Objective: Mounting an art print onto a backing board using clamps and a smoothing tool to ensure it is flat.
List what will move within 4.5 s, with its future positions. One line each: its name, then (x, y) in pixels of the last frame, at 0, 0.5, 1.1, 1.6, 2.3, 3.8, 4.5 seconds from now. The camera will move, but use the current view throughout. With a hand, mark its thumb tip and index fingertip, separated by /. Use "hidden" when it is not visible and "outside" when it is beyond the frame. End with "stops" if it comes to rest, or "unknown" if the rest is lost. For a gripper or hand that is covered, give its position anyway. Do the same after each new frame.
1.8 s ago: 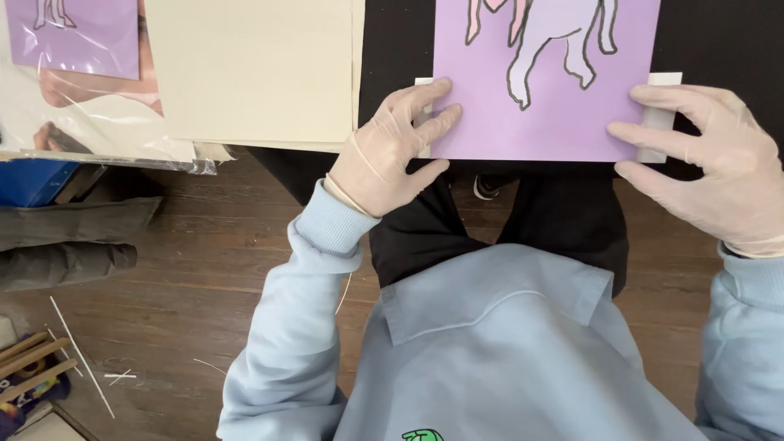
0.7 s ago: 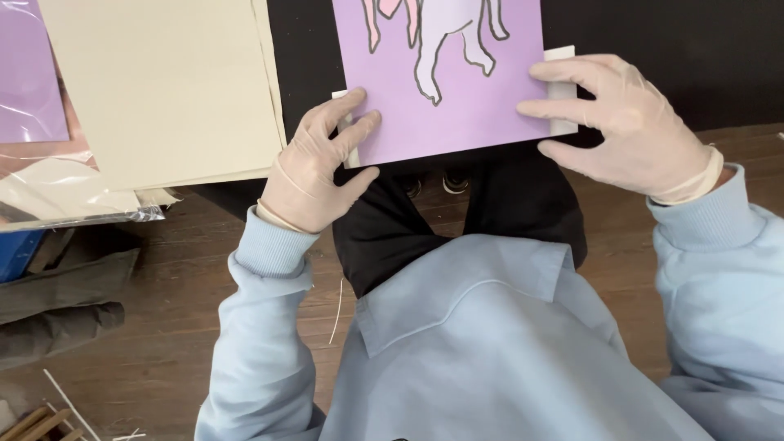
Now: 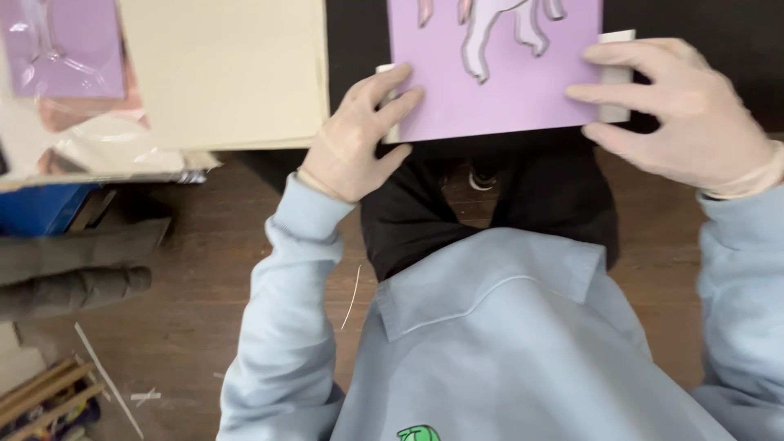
purple art print with two bent figures: (495, 37) (481, 43) (488, 40) (489, 34) (482, 3) outside outside
left hand: (404, 150)/(419, 91) (410, 143)/(415, 84) (443, 122)/(435, 68) (453, 127)/(447, 61) (418, 174)/(426, 107) (438, 153)/(449, 107) (473, 57)/(458, 49)
right hand: (594, 129)/(577, 95) (588, 125)/(573, 91) (573, 122)/(570, 91) (571, 121)/(550, 78) (582, 138)/(561, 110) (594, 161)/(577, 106) (547, 125)/(542, 73)

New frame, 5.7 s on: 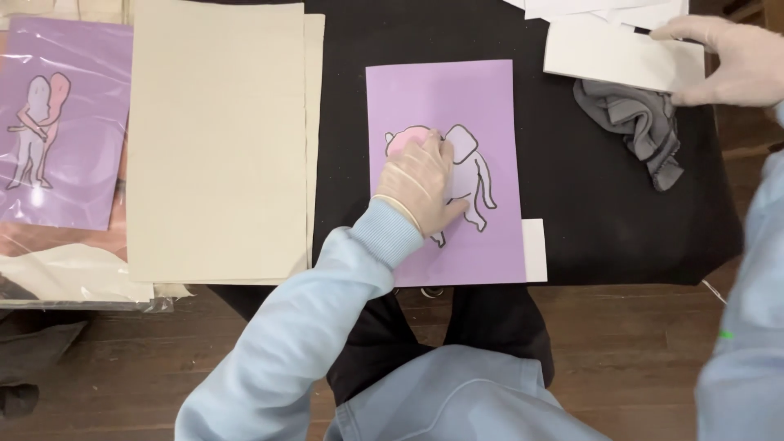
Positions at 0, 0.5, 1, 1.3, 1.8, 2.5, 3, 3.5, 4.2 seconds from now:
white board strip: (622, 56) (580, 145) (534, 241) (453, 240) (456, 243) (455, 243) (462, 246) stops
left hand: (462, 203)/(435, 145) (462, 192)/(436, 140) (433, 157)/(446, 140) (466, 177)/(438, 143) (460, 185)/(448, 143) (453, 221)/(449, 149) stops

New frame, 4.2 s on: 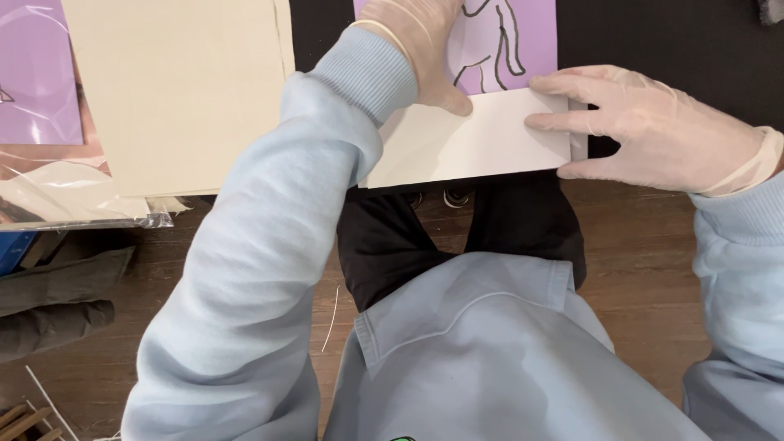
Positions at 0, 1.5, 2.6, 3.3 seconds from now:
right hand: (564, 173)/(534, 125) (564, 166)/(539, 126) (541, 176)/(524, 121) (517, 191)/(499, 138)

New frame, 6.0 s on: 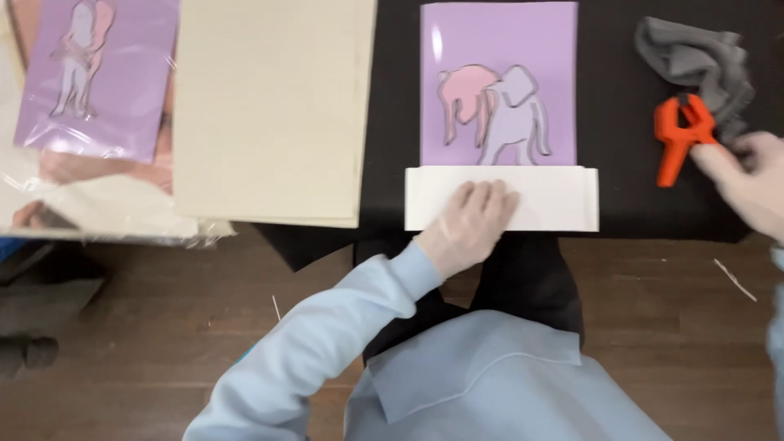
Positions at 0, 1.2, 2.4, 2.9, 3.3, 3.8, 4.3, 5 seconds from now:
orange spring clamp: (681, 132) (574, 309) (560, 242) stops
orange spring clamp: hidden hidden hidden hidden hidden (660, 137) (638, 125) (485, 305)
left hand: (498, 221)/(511, 185) (496, 218)/(520, 189) (498, 224)/(517, 192) (516, 260)/(514, 217) (513, 258)/(511, 224) (487, 215)/(491, 184) (481, 224)/(493, 189) (483, 185)/(498, 175)
right hand: (692, 157)/(730, 163) (565, 357)/(548, 315) (607, 283)/(573, 259) outside unknown

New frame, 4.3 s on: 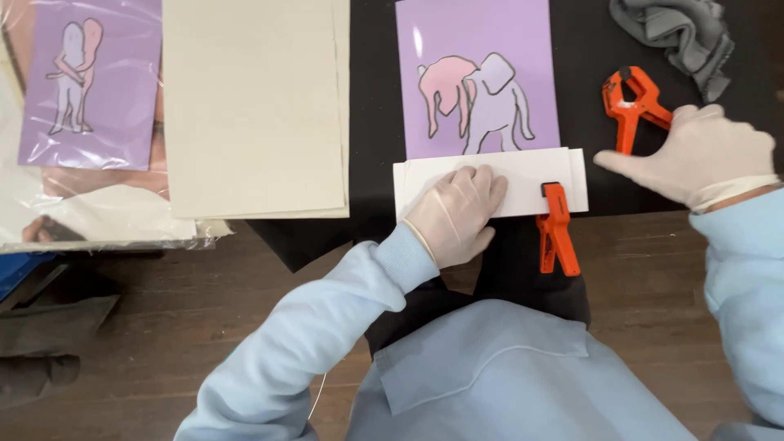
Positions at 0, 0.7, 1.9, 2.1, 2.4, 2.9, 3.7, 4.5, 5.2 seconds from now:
orange spring clamp: (633, 108) (485, 300) (443, 249) (456, 238) stops
left hand: (478, 217)/(487, 181) (478, 178)/(494, 168) (454, 191)/(484, 175) (462, 187)/(485, 174) (474, 174)/(499, 164) (483, 255)/(492, 207) (515, 161)/(504, 137) (522, 159)/(480, 132) (528, 171)/(487, 139)
right hand: (608, 160)/(693, 126) (496, 349)/(481, 320) (452, 255)/(437, 261) (459, 273)/(445, 261) (580, 228)/(564, 202) (502, 137)/(467, 73) (520, 37)/(485, 7) outside outside

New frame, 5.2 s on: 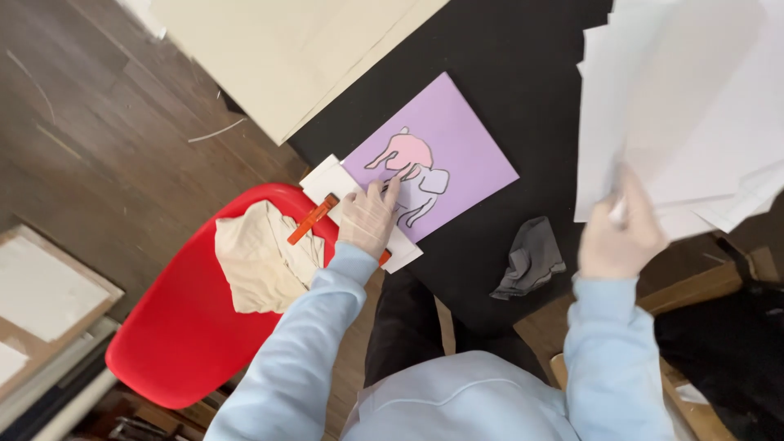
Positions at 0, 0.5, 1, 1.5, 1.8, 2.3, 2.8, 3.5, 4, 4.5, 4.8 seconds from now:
large white paper sheet: (680, 104) (474, 123) stops
dark grey cloth: (530, 260) (530, 260) (530, 260) (530, 260) (530, 260) (531, 250) (510, 165) (498, 125) (528, 207) (507, 214) (508, 201)
left hand: (393, 213)/(393, 176) (385, 212)/(400, 175) (385, 210)/(399, 175) (429, 194)/(429, 147) (448, 190)/(448, 130) (446, 196)/(448, 133) stops
right hand: (603, 199)/(614, 167) (459, 235)/(470, 198) (446, 175)/(460, 112) (444, 175)/(459, 114) (455, 174)/(471, 112) (518, 251)/(523, 228) (476, 170)/(468, 140) (463, 134)/(452, 105) (506, 210)/(500, 187) (495, 215)/(482, 198) (489, 205)/(484, 194)

